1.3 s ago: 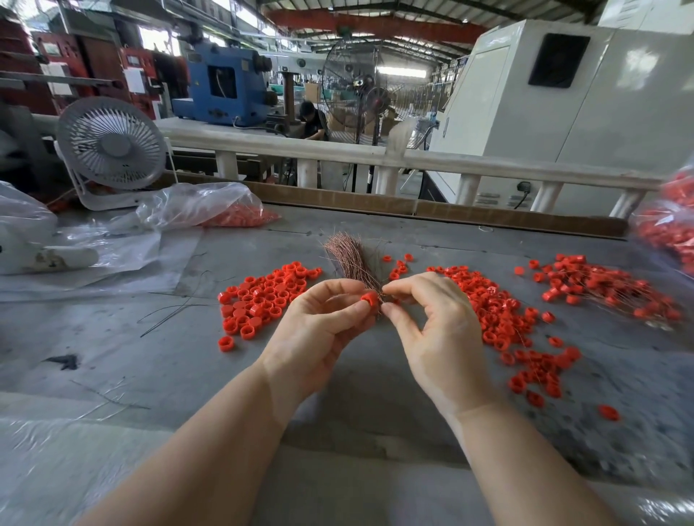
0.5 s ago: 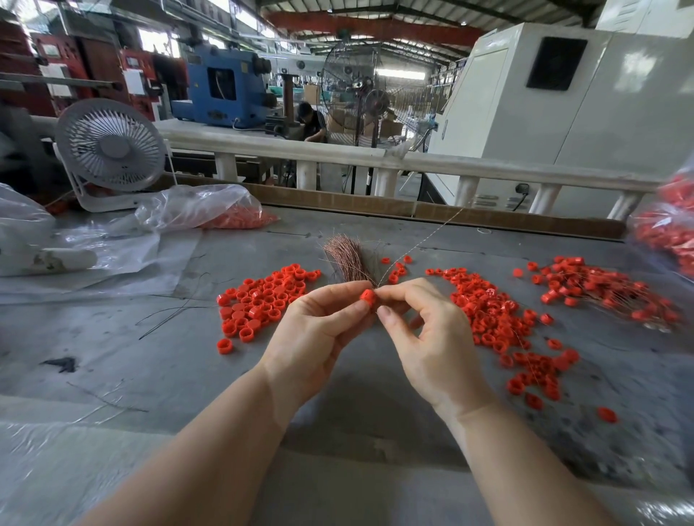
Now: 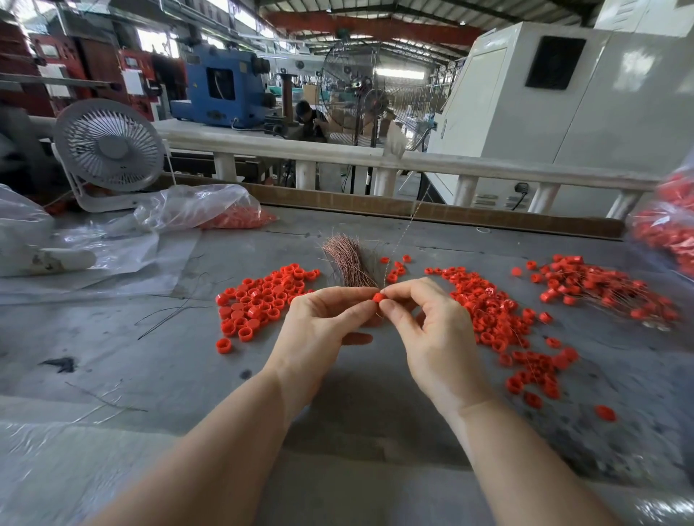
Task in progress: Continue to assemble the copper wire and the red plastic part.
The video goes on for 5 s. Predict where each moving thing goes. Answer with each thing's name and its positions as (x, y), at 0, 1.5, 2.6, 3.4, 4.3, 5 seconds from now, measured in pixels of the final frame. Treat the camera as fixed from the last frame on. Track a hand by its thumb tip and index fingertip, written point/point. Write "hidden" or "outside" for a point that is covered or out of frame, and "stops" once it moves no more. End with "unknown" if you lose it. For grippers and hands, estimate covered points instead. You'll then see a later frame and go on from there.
red plastic seal cap: (377, 298) (373, 299) (378, 300) (381, 315) hidden (374, 308)
thin copper wire: (403, 236) (397, 256) (396, 262) (422, 251) (408, 292) (390, 299)
left hand: (374, 306)/(383, 294) (367, 298)/(380, 295) (378, 306)/(385, 299) (380, 313)/(390, 311) (385, 317)/(403, 317) (370, 294)/(387, 311)
right hand: (380, 298)/(376, 298) (379, 290)/(373, 301) (375, 298)/(377, 306) (382, 291)/(382, 303) (362, 311)/(355, 298) (401, 285)/(400, 290)

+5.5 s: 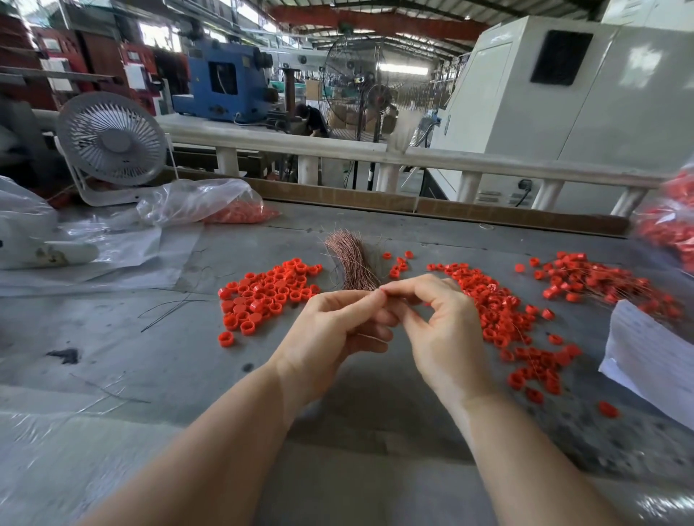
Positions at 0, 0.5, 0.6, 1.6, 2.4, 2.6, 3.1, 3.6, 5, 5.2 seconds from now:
thin copper wire: (388, 295) (393, 295) (392, 295) (387, 296) (369, 278) (369, 280) (387, 283) (387, 290) (396, 336) (398, 339)
left hand: (385, 294)/(399, 311) (389, 305)/(391, 289) (388, 305)/(388, 285) (380, 304)/(379, 301) (376, 298)/(372, 267) (376, 301)/(373, 267) (378, 302)/(378, 270) (381, 305)/(380, 272) (379, 299)/(382, 287) (379, 301)/(383, 285)
right hand: (385, 295)/(375, 289) (389, 295)/(383, 286) (388, 295)/(382, 285) (377, 300)/(376, 294) (369, 293)/(373, 288) (369, 293)/(378, 289) (374, 298)/(384, 292) (381, 297)/(384, 296) (377, 289)/(375, 285) (380, 289)/(377, 275)

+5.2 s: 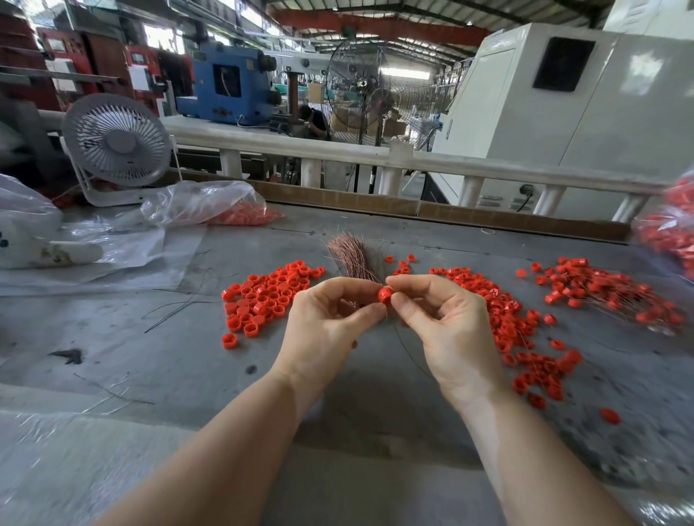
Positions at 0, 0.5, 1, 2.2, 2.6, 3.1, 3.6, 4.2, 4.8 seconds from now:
red plastic seal cap: (385, 294) (380, 298) (383, 307) (415, 301) (413, 300) hidden hidden hidden hidden
thin copper wire: (404, 345) (398, 348) (407, 352) (400, 300) (402, 294) hidden hidden hidden hidden
left hand: (385, 306)/(390, 291) (386, 307)/(386, 300) (379, 316)/(381, 313) (390, 314)/(397, 312) (400, 288)/(406, 289) (421, 296)/(414, 294) (405, 294)/(412, 298) (421, 316)/(432, 322) (414, 331)/(431, 328)
right hand: (386, 294)/(384, 280) (380, 295)/(373, 289) (380, 301)/(374, 301) (415, 290)/(411, 298) (411, 292)/(408, 303) (405, 295)/(404, 296) (400, 296)/(401, 293) (403, 282)/(384, 314) (406, 278)/(407, 333)

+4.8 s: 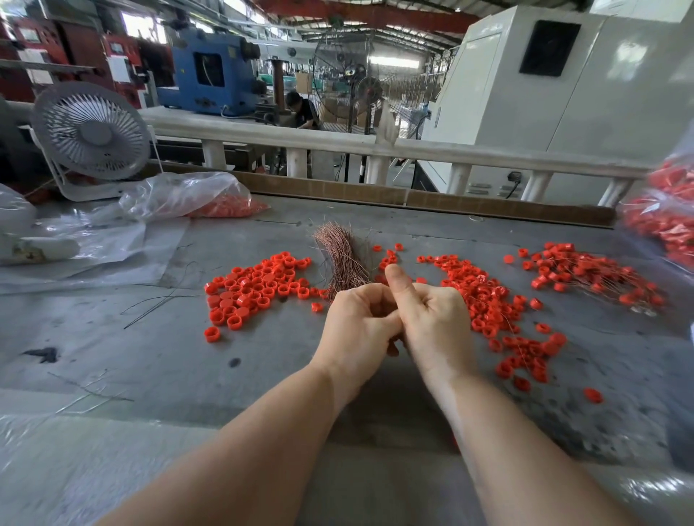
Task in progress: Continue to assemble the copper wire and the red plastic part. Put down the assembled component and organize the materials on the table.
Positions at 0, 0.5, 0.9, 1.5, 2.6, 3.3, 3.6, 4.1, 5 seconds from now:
red plastic seal cap: hidden hidden hidden (386, 274) (377, 282) hidden hidden hidden (409, 276)
thin copper wire: hidden hidden (385, 282) (390, 290) (389, 288) (425, 315) (425, 319) (431, 311) hidden
small red plastic cap: (455, 442) (455, 442) (455, 442) (455, 442) (455, 442) (455, 442) (461, 441) (402, 325) hidden
left hand: (399, 318)/(416, 314) (401, 289)/(405, 291) (383, 273)/(382, 267) (393, 285)/(398, 261) (385, 290)/(384, 274) (454, 399)/(461, 382) (464, 447)/(475, 423) (408, 324)/(407, 316) (392, 293)/(398, 280)
right hand: (389, 264)/(392, 320) (409, 256)/(381, 301) (382, 286)/(382, 289) (381, 289)/(378, 292) (393, 281)/(386, 278) (453, 261)/(449, 262) (451, 262)/(446, 263) (453, 258)/(448, 257) (401, 276)/(411, 259)

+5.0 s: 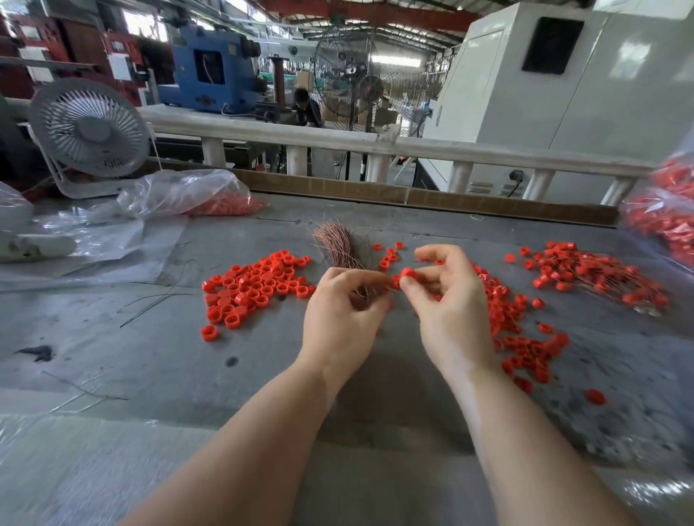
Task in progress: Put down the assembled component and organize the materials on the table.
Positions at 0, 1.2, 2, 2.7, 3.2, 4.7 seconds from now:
red plastic seal cap: (409, 274) (391, 275) (386, 280) (389, 273) (395, 271) hidden
left hand: (392, 292)/(397, 279) (394, 287)/(397, 267) (381, 285)/(392, 281) (385, 277)/(394, 271) (393, 277)/(400, 269) (412, 289)/(404, 278)
right hand: (401, 275)/(411, 258) (388, 277)/(388, 261) (382, 279)/(383, 273) (397, 266)/(386, 264) (397, 271)/(393, 261) (403, 265)/(394, 276)

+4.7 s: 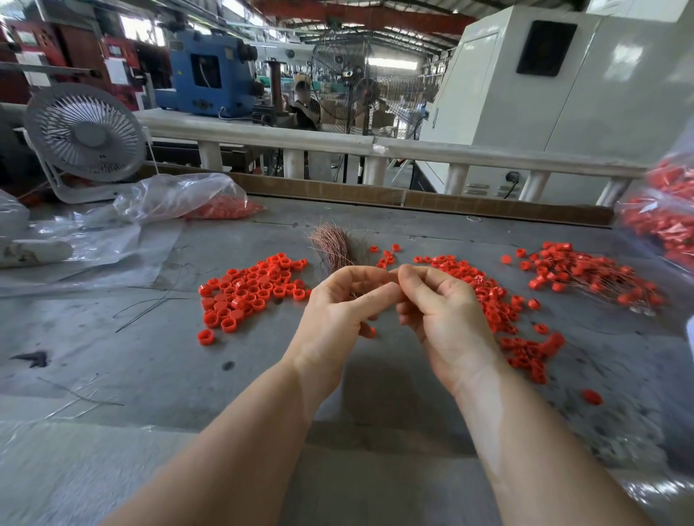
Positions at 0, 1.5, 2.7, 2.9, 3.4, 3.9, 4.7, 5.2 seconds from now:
red plastic seal cap: hidden hidden (404, 290) (386, 282) (398, 271) (432, 253) (384, 269) (381, 268)
left hand: (406, 291)/(398, 281) (419, 304)/(426, 294) (412, 302)/(417, 280) (395, 289)/(395, 274) (363, 296)/(390, 268) (350, 273)/(358, 269) (390, 278)/(393, 267) (377, 274)/(385, 268)
right hand: (397, 267)/(388, 279) (384, 277)/(370, 276) (402, 253)/(378, 251) (400, 256)/(381, 261) (393, 273)/(395, 268) (430, 257)/(425, 246) (380, 278)/(384, 261) (377, 281)/(383, 268)

